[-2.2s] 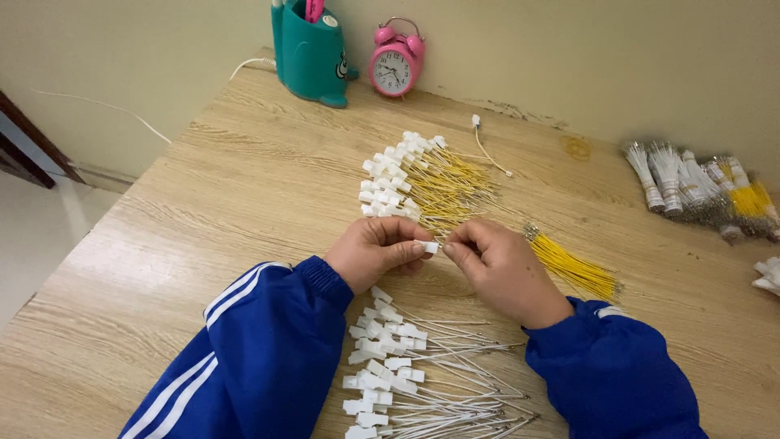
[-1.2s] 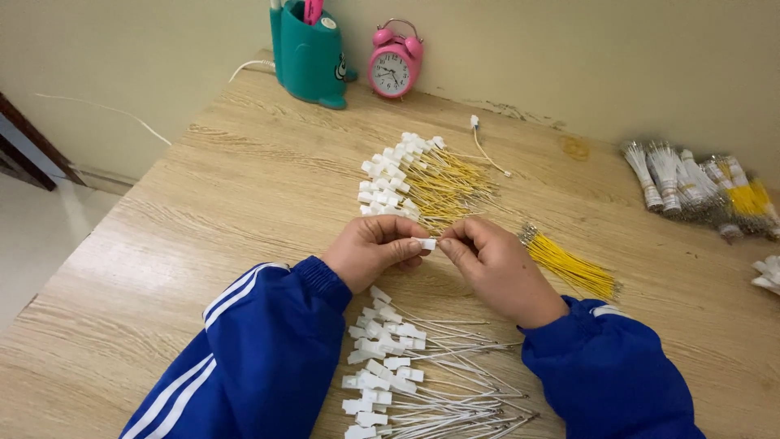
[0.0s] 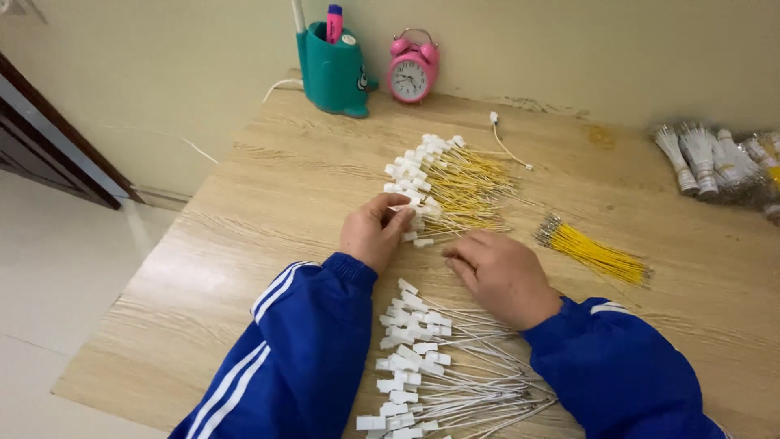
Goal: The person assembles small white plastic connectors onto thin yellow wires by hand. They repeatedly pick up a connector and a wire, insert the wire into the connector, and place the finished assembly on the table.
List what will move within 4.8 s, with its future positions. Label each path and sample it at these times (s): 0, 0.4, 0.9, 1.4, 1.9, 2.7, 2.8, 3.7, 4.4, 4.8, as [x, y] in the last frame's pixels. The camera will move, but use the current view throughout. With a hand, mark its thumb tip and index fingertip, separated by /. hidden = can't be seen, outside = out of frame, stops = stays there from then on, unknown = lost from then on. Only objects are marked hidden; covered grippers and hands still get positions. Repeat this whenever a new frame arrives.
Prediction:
pile of white connectors with white wires: [436, 366] [436, 366] [436, 366] [436, 366] [436, 366] [430, 322] [437, 318] stops
thin yellow wire: hidden hidden hidden hidden hidden hidden hidden [561, 244] [454, 227] [465, 205]
left hand: [411, 211]/[409, 201] [406, 222]/[399, 208] [407, 224]/[416, 213] [398, 233]/[413, 224] [408, 235]/[418, 228] [423, 218]/[427, 215] [418, 218]/[425, 211] [417, 220]/[426, 212] [419, 226]/[435, 220] [427, 240]/[439, 233]
right hand: [449, 261]/[448, 256] [434, 253]/[426, 241] [448, 226]/[439, 211] [449, 275]/[451, 266] outside/[452, 336] [429, 382]/[413, 312] [507, 295]/[500, 266] [559, 252]/[562, 255] [456, 228]/[453, 218] [468, 214]/[462, 215]

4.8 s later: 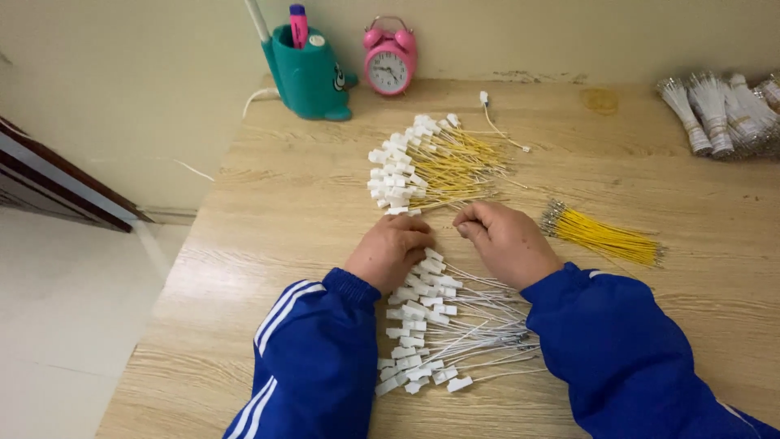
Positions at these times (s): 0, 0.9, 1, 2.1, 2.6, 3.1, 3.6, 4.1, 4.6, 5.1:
white connector with white wire: hidden [428, 229] [431, 227] [443, 233] [437, 236] [437, 244] [424, 223] [424, 224] [428, 227] [433, 229]
thin yellow wire: [459, 215] [456, 224] [453, 226] [452, 227] [449, 232] [450, 241] [464, 223] [467, 223] [465, 226] [459, 229]
left hand: [426, 249]/[438, 241] [426, 233]/[430, 219] [424, 229]/[428, 215] [434, 231]/[437, 227] [429, 228]/[432, 229] [436, 235]/[438, 236] [413, 216]/[420, 213] [414, 217]/[420, 213] [418, 220]/[424, 216] [427, 225]/[430, 219]
right hand: [463, 224]/[457, 224] [457, 230]/[460, 230] [456, 232]/[458, 233] [453, 230]/[451, 230] [450, 235]/[445, 233] [450, 245]/[445, 244] [468, 234]/[465, 232] [468, 233]/[472, 234] [464, 234]/[469, 235] [458, 235]/[462, 236]

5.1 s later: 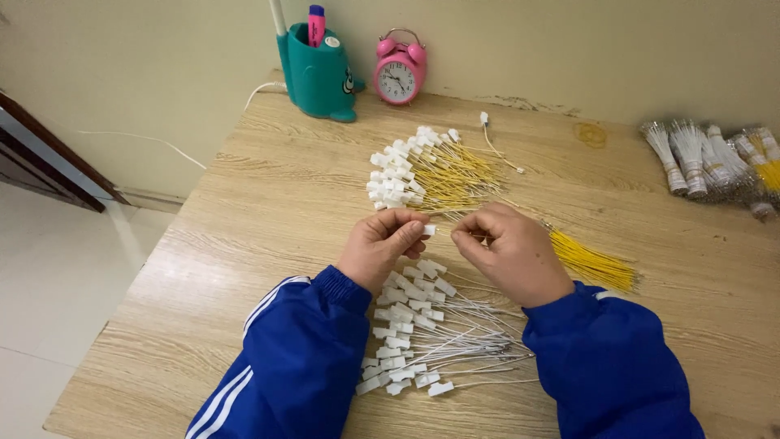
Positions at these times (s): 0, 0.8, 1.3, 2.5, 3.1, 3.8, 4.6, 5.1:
thin yellow wire: [453, 230] [449, 234] [447, 233] [453, 213] hidden hidden hidden hidden
white connector with white wire: hidden hidden hidden [436, 254] [412, 222] [403, 212] [400, 209] [408, 213]
left hand: [423, 224]/[426, 219] [420, 227]/[424, 222] [421, 227]/[424, 222] [421, 226]/[424, 213] [411, 220]/[417, 214] [400, 213]/[407, 202] [393, 209]/[397, 203] [399, 212]/[402, 207]
right hand: [453, 234]/[457, 236] [447, 235]/[449, 237] [444, 232]/[447, 238] [451, 263]/[459, 263] [458, 238]/[457, 236] [514, 214]/[509, 210] [543, 245]/[550, 246] [553, 253]/[557, 252]

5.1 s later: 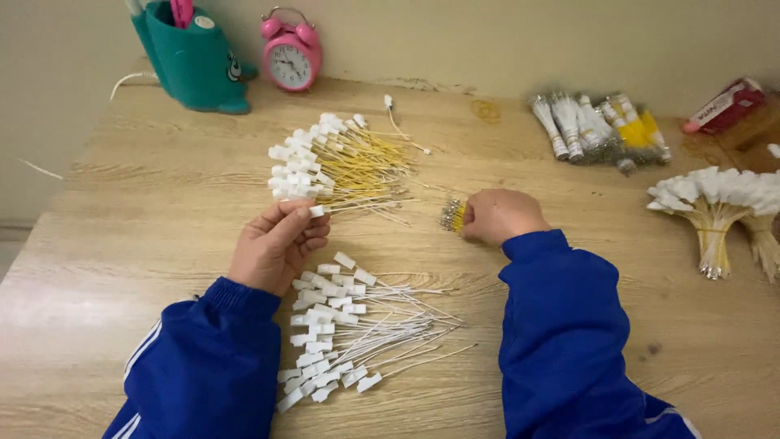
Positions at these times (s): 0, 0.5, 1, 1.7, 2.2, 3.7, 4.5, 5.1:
white connector with white wire: [317, 211] [321, 213] [324, 216] [339, 223] [347, 234] [341, 226] [350, 233] [351, 232]
thin yellow wire: hidden [469, 212] [436, 190] [363, 221] [357, 230] [361, 226] stops
left hand: [307, 212]/[310, 205] [310, 215]/[316, 208] [317, 217]/[319, 211] [335, 223]/[338, 210] [346, 230]/[349, 220] [335, 226]/[343, 210] [345, 232]/[350, 219] [344, 232]/[349, 218]
right hand: [465, 232]/[470, 229] [470, 212]/[475, 218] [437, 201]/[440, 199] [369, 225]/[365, 228] [360, 229]/[361, 235] [367, 229]/[367, 226] [372, 232]/[374, 230] [369, 227]/[376, 231]

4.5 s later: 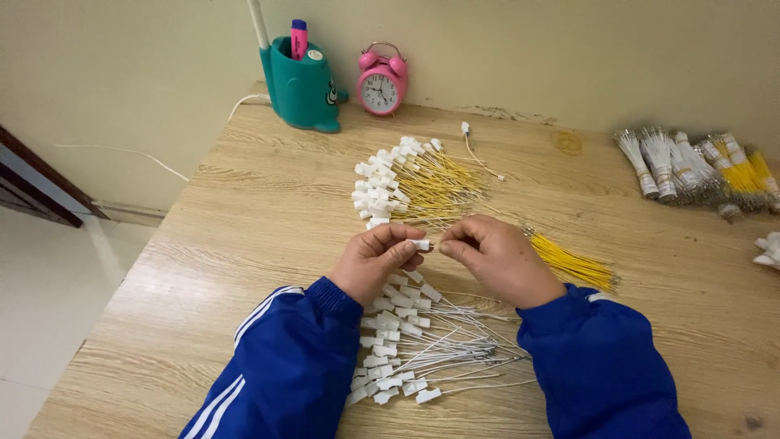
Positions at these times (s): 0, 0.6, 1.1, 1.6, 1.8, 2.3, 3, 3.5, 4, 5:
white connector with white wire: [420, 245] [421, 244] [420, 245] [419, 241] [415, 237] [378, 221] [378, 221] [378, 221] hidden hidden
thin yellow wire: [439, 244] [438, 241] [434, 240] [431, 237] [426, 234] [426, 219] [428, 219] hidden hidden hidden
white connector with white wire: hidden hidden hidden hidden [427, 290] [423, 287] [433, 266] [422, 248] [412, 242] [409, 239]
left hand: [415, 244]/[421, 232] [414, 243]/[420, 232] [414, 243]/[418, 232] [414, 240]/[416, 230] [408, 237]/[413, 226] [391, 226]/[389, 207] [410, 240]/[419, 228] [423, 252]/[428, 229] [409, 236]/[411, 233] [405, 241]/[410, 228]
right hand: [444, 246]/[445, 245] [441, 241]/[446, 246] [438, 242]/[438, 244] [428, 237]/[436, 239] [425, 239]/[427, 237] [431, 296]/[441, 291] [441, 281]/[445, 274] [435, 254]/[430, 250] [437, 262]/[438, 251] [551, 260]/[551, 254]

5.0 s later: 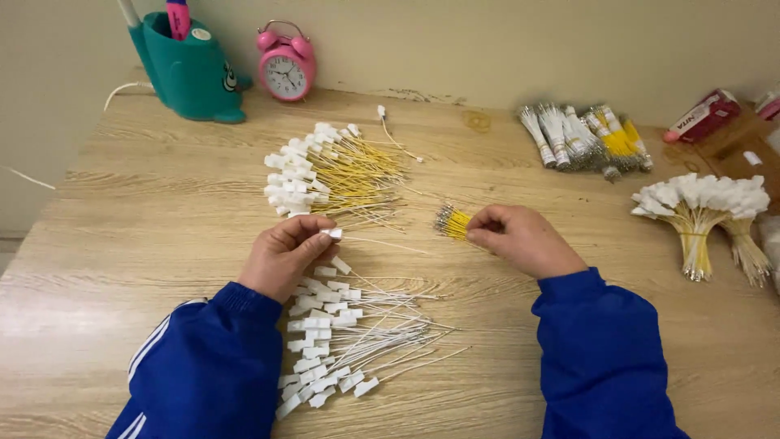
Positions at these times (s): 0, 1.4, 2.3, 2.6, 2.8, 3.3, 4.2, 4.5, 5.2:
thin yellow wire: hidden [365, 210] [351, 227] [351, 226] [352, 225] [348, 228] [345, 229] stops
right hand: [471, 237]/[471, 231] [367, 213]/[367, 210] [359, 229]/[357, 230] [359, 227]/[360, 231] [359, 227]/[360, 231] [354, 229]/[358, 231] [351, 231]/[349, 230] [347, 232]/[347, 232] [344, 232]/[348, 233]

